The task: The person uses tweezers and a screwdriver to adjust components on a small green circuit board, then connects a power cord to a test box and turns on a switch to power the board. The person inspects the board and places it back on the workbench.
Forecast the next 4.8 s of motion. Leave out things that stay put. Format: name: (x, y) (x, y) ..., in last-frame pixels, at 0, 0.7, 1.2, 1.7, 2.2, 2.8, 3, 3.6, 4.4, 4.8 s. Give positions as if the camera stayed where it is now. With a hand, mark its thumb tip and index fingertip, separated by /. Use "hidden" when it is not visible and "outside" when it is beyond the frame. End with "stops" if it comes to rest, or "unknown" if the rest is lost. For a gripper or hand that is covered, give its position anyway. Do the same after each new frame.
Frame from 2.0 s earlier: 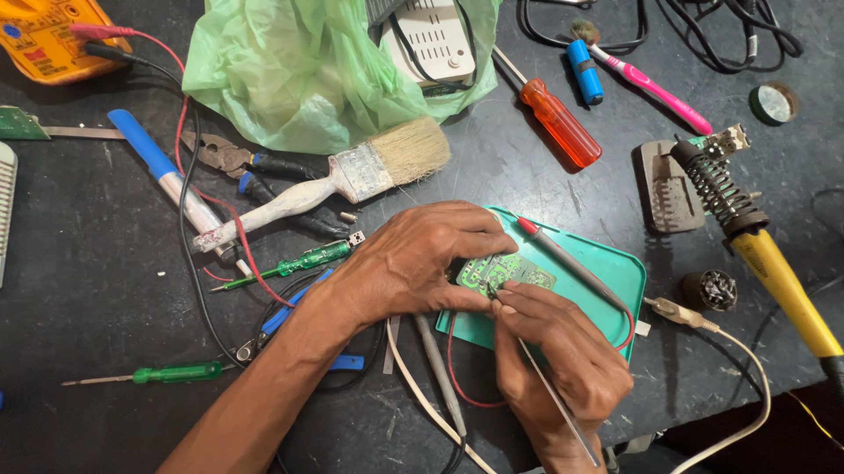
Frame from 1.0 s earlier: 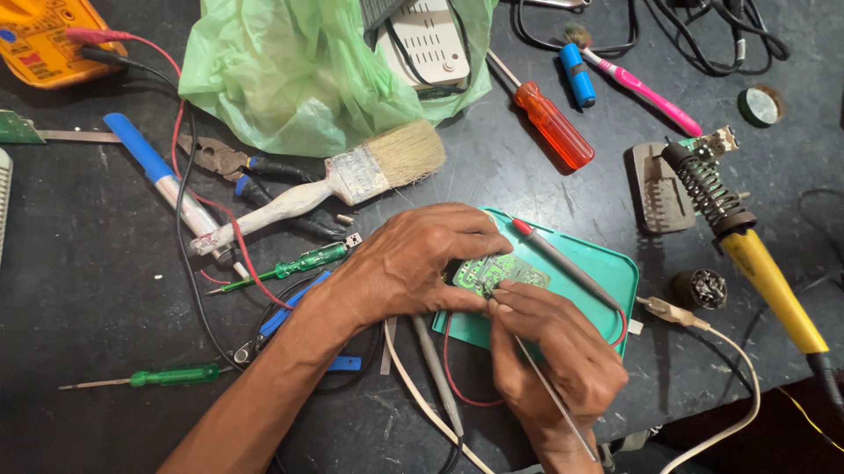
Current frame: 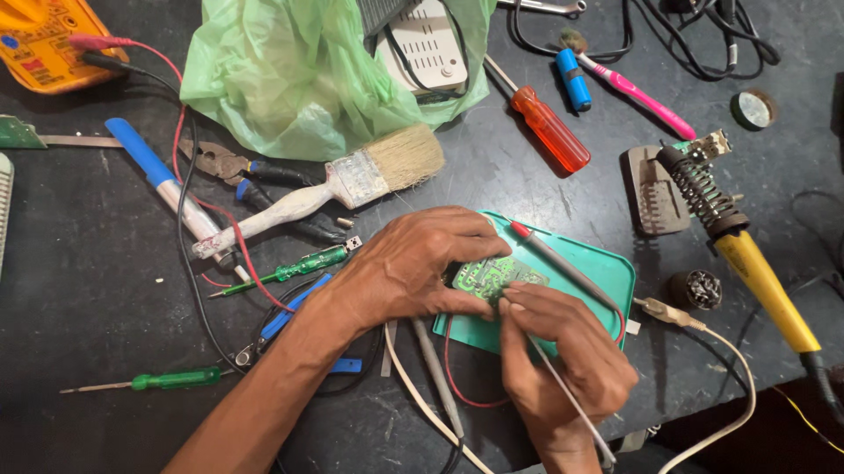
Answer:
metal tweezers: (555, 377) (564, 365) (568, 366) (562, 369) (561, 345) (549, 367) (548, 368) (534, 379) (538, 368) (528, 384)
right hand: (506, 300)/(514, 311) (493, 304)/(505, 308) (499, 303)/(511, 308) (501, 301)/(512, 305) (516, 298)/(527, 300) (498, 308)/(513, 316) (496, 306)/(510, 311) (492, 303)/(503, 310) (491, 299)/(501, 301) (490, 298)/(498, 305)

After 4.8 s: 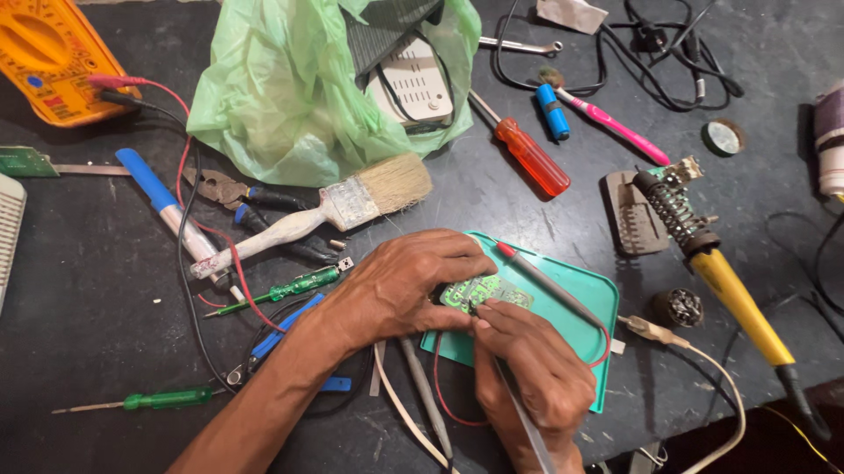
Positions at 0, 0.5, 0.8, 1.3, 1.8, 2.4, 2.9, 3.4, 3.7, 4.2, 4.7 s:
metal tweezers: (517, 404) (525, 393) (526, 386) (530, 384) (519, 397) (508, 404) (510, 401) (521, 393) (508, 404) (522, 391) (509, 396)

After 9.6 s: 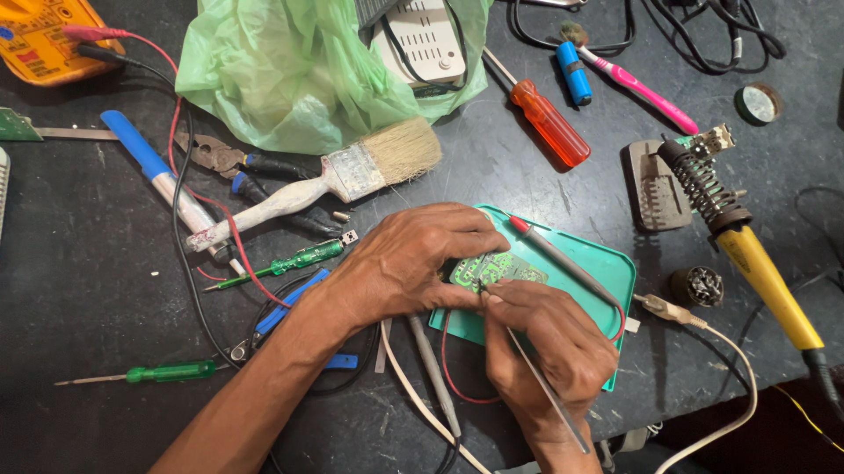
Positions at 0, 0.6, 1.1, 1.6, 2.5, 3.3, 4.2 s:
metal tweezers: (534, 370) (521, 381) (530, 379) (537, 375) (526, 381) (574, 365) (559, 370)

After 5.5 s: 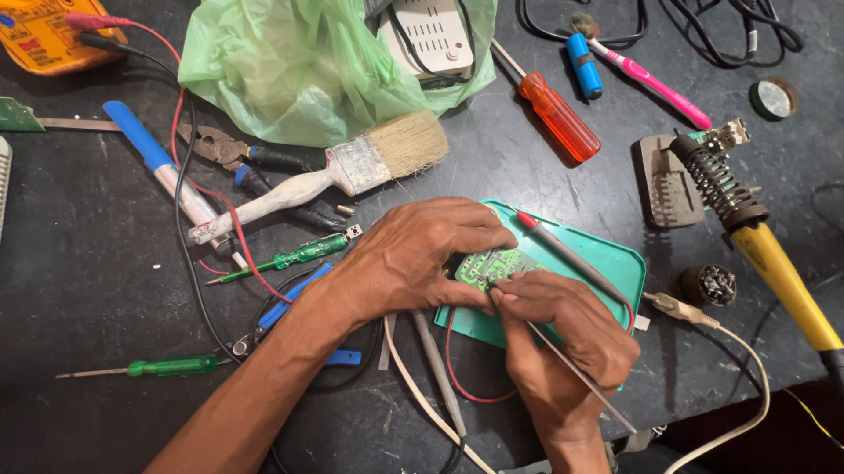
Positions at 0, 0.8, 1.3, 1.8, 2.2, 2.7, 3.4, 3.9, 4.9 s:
metal tweezers: (562, 358) (544, 376) (574, 356) (601, 358) (585, 374) (575, 371) (578, 365) (577, 365) (613, 351)
right hand: (498, 291)/(510, 301) (497, 291)/(506, 304) (507, 281)/(521, 290) (521, 291)/(539, 295) (516, 312)/(523, 299) (509, 311)/(516, 306) (513, 308)/(522, 297) (510, 311)/(521, 300) (564, 278)/(556, 284)

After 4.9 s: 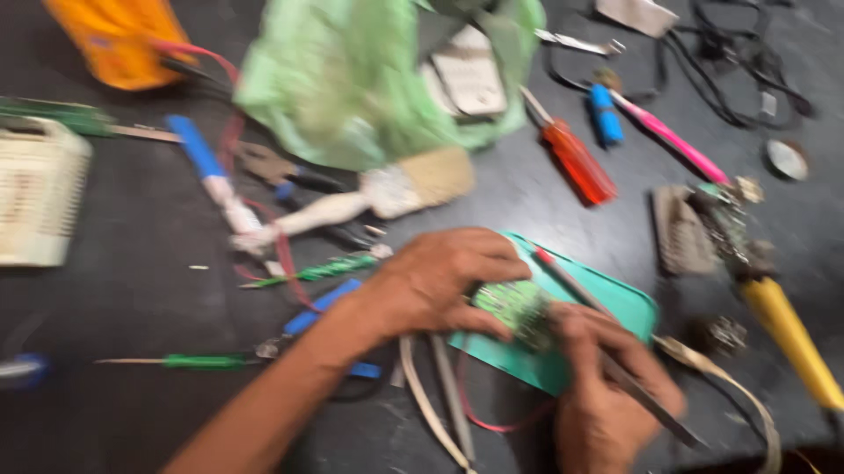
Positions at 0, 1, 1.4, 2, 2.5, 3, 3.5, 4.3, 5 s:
metal tweezers: (625, 382) (525, 212) stops
green-handled screwdriver: (173, 361) (173, 361) (182, 353) (588, 348) (600, 350) (580, 357) (569, 359) (582, 360) (581, 356)
small green circuit board: (517, 311) (546, 308) (547, 311) (546, 310) (538, 303) (538, 300) (537, 299) (537, 303) (539, 296)
left hand: (501, 338)/(525, 272) (532, 337)/(557, 278) (531, 341)/(555, 276) (524, 337)/(551, 274) (517, 337)/(543, 272) stops
right hand: (579, 310)/(572, 315) (358, 295)/(335, 266) (241, 370)/(225, 353) (598, 362)/(602, 325) (583, 342)/(592, 331) (554, 333)/(569, 336) (546, 341)/(558, 341) stops

